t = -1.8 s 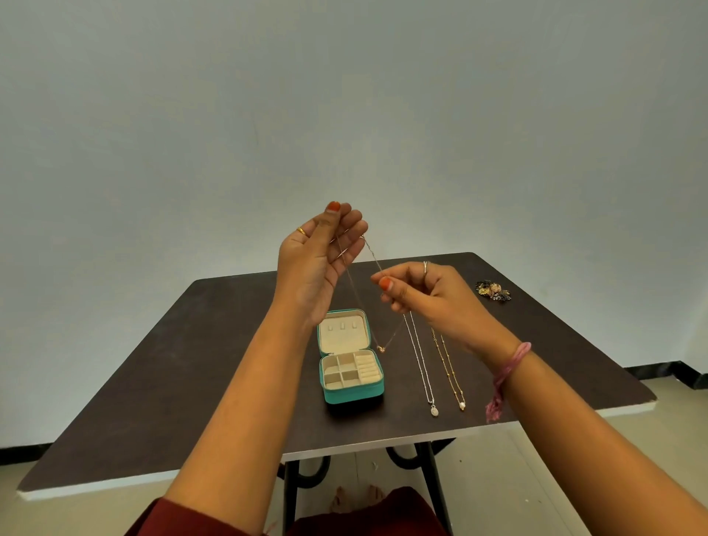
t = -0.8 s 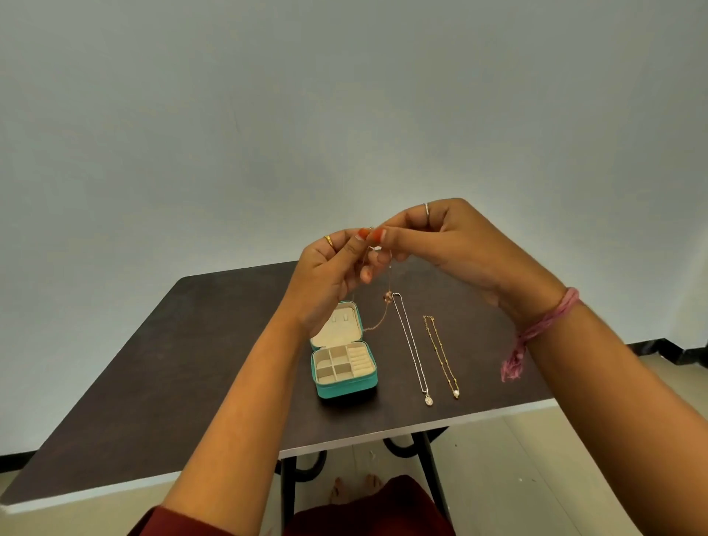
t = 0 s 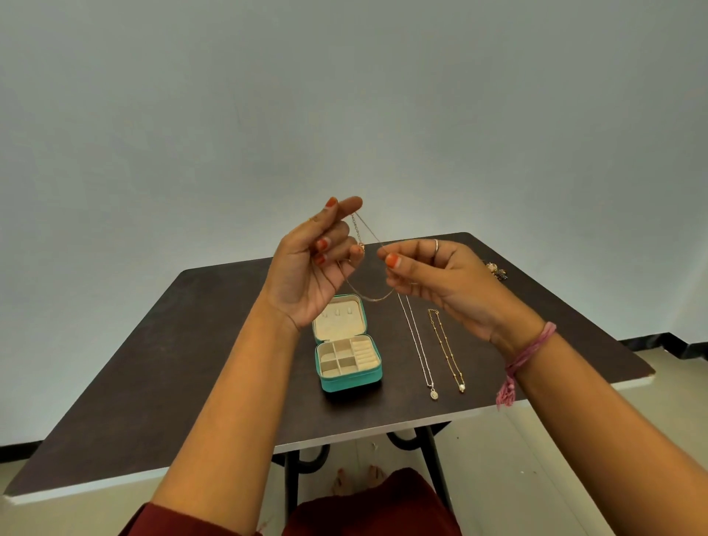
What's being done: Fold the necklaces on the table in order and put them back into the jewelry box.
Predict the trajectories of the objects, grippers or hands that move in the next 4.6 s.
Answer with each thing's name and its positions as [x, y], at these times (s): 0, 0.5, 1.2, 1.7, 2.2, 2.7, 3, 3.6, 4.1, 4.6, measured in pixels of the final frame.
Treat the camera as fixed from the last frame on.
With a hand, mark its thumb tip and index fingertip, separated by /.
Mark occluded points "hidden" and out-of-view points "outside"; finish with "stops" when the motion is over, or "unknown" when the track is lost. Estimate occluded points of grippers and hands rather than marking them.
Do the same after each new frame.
rose gold pendant necklace: [367, 265] [364, 269] [373, 280] [367, 274] [362, 274] [362, 274] [356, 272] [357, 280] [353, 261] [356, 265]
left hand: [338, 207]/[366, 204] [313, 208]/[332, 203] [373, 251]/[392, 265] [350, 245]/[381, 271] [341, 248]/[375, 252] [345, 262]/[358, 272] [347, 273]/[349, 268] [348, 286]/[352, 272] [355, 288]/[352, 269] [355, 291]/[357, 276]
right hand: [391, 264]/[378, 254] [376, 286]/[371, 270] [384, 251]/[371, 242] [368, 250]/[362, 236] [369, 277]/[356, 271] [371, 272]/[368, 268] [370, 265]/[367, 264] [354, 257]/[350, 258] [347, 229]/[342, 234] [350, 234]/[345, 238]

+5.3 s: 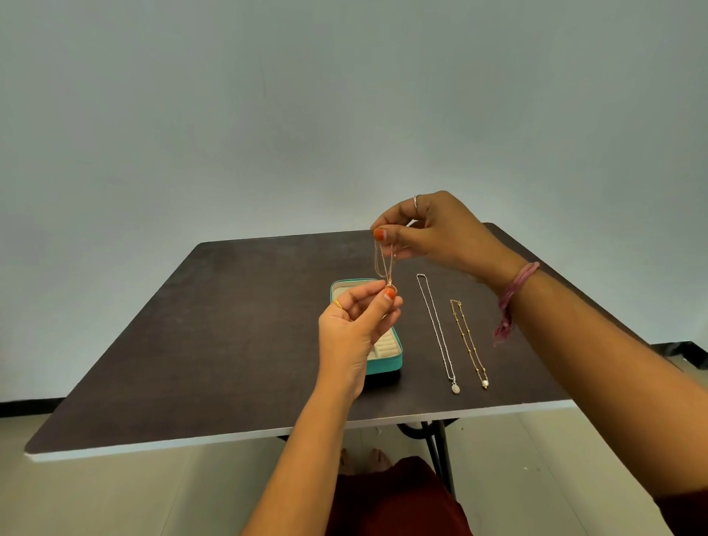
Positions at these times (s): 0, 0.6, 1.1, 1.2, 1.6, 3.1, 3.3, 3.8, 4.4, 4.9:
rose gold pendant necklace: [385, 263] [368, 259] [359, 278] [359, 280] [358, 293] [345, 308] stops
left hand: [389, 296]/[387, 284] [363, 295]/[356, 271] [323, 309]/[325, 318] [327, 304]/[330, 316] [330, 311]/[324, 304] [331, 315]/[334, 310] stops
right hand: [378, 232]/[373, 231] [359, 232]/[354, 229] [351, 251]/[346, 249] [351, 255]/[346, 254] [349, 270]/[346, 272] [340, 279]/[340, 277] [340, 279]/[341, 274] [342, 281]/[340, 275] [335, 284]/[355, 266] [357, 276]/[359, 270]

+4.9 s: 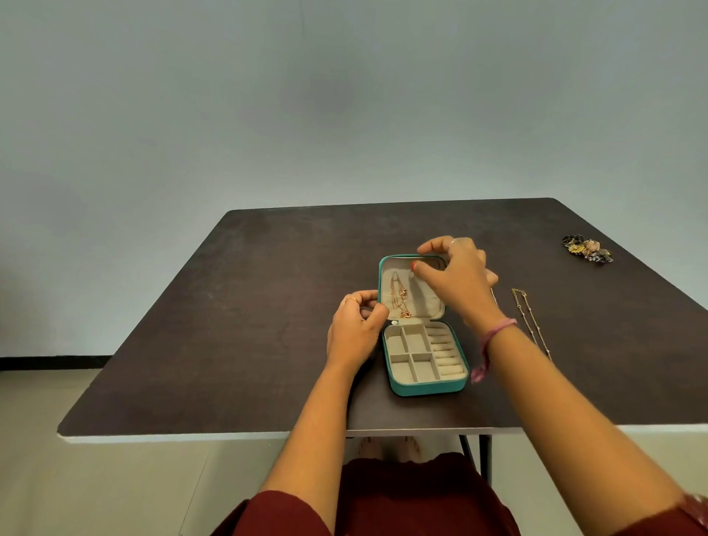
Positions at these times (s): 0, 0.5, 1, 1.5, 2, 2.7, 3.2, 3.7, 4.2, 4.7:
silver pendant necklace: [483, 291] [483, 291] [483, 291] [483, 291] [483, 291] [581, 289] hidden hidden hidden hidden
left hand: [386, 305]/[384, 297] [386, 306]/[384, 298] [381, 302]/[384, 295] [374, 299]/[373, 288] [342, 295]/[356, 286] [349, 293]/[365, 288] [350, 289]/[362, 284] [498, 156]/[534, 177] [542, 101]/[595, 112] [497, 17]/[546, 19]
right hand: [413, 260]/[417, 252] [417, 310]/[401, 304] [427, 300]/[410, 297] [511, 268]/[501, 266] [481, 256]/[476, 252] [488, 238]/[482, 241] [531, 180]/[521, 182] [576, 128]/[565, 133] [610, 114]/[575, 124] [540, 230]/[509, 231]

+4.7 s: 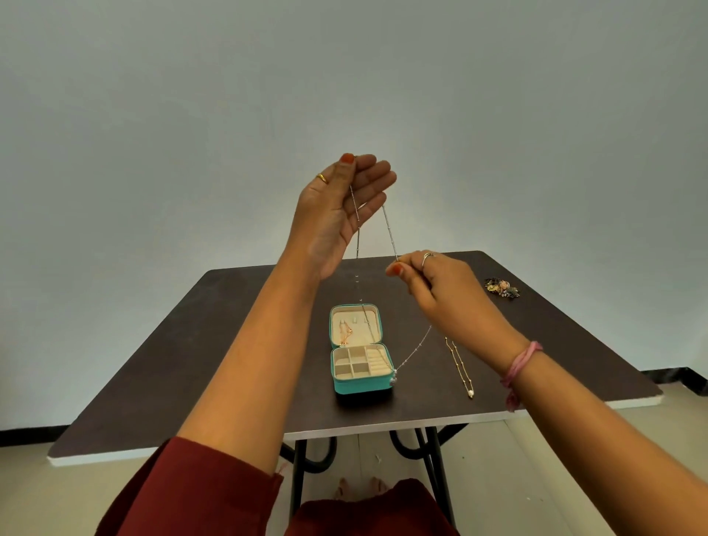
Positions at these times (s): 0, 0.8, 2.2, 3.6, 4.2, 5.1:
silver pendant necklace: [382, 282] [409, 295] [399, 267] [356, 254] [349, 260] [356, 264]
left hand: [351, 160]/[374, 161] [381, 205]/[407, 214] [386, 234]/[404, 241] [332, 222]/[358, 209] [331, 235]/[347, 219] [340, 241]/[348, 229]
right hand: [397, 262]/[386, 265] [402, 152]/[391, 185] [401, 230]/[388, 247] [383, 302]/[387, 285] [389, 299]/[383, 284] [396, 308]/[389, 298]

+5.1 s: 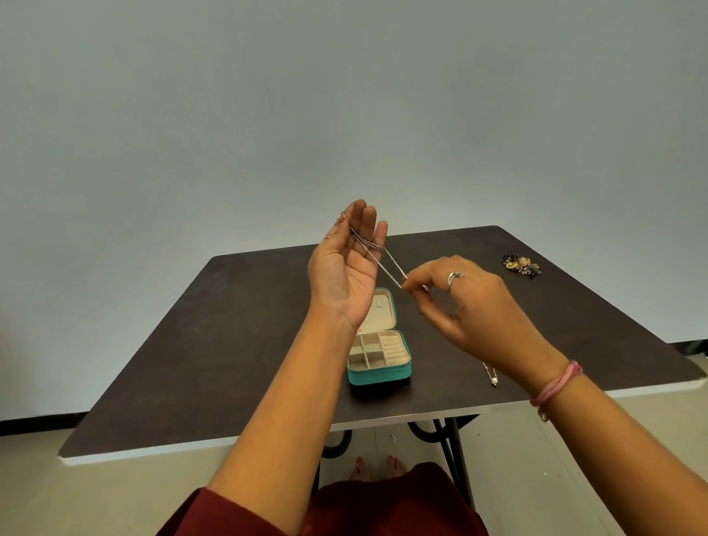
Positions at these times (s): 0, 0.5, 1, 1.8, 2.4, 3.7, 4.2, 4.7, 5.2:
silver pendant necklace: [378, 254] [392, 256] [396, 250] [410, 279] [400, 307] [408, 295] [399, 280] [402, 296] [392, 301]
left hand: [350, 221]/[359, 207] [381, 234]/[394, 218] [402, 235]/[395, 211] [420, 304]/[428, 276] [391, 330]/[410, 316] [415, 253]/[398, 295] [370, 246]/[401, 264] [382, 257]/[387, 301] [387, 275]/[385, 307]
right hand: [415, 295]/[407, 284] [413, 277]/[418, 268] [433, 269]/[427, 244] [430, 289]/[413, 267] [414, 296]/[415, 277] [416, 285]/[413, 293] [415, 284]/[404, 282] [414, 290]/[403, 275] [394, 282]/[389, 283]

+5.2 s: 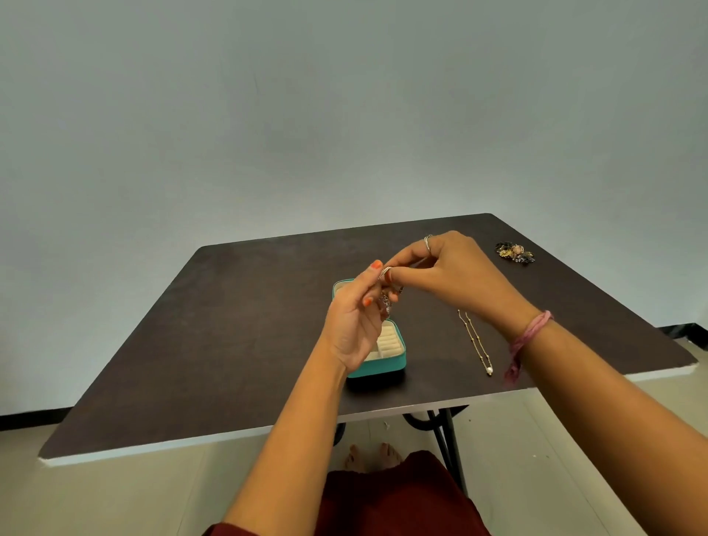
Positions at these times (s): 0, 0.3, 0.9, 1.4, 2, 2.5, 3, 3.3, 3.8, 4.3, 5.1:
silver pendant necklace: [386, 292] [377, 271] [363, 258] [360, 278] [359, 301] stops
left hand: [380, 265]/[379, 298] [382, 268]/[384, 263] [310, 296]/[309, 291] [339, 304]/[337, 319] [342, 306]/[341, 314] [343, 305]/[340, 306] [344, 306]/[340, 305] [344, 307]/[340, 305] [345, 310]/[339, 303] [344, 310]/[338, 305] [336, 305]/[336, 307]
right hand: [388, 272]/[382, 273] [376, 243]/[369, 241] [363, 230]/[360, 229] [359, 255]/[356, 254] [359, 283]/[357, 279] [365, 285]/[363, 278] [360, 272]/[364, 267] [356, 276]/[365, 257] [363, 286]/[360, 269] [360, 284]/[353, 264] [406, 268]/[402, 258]

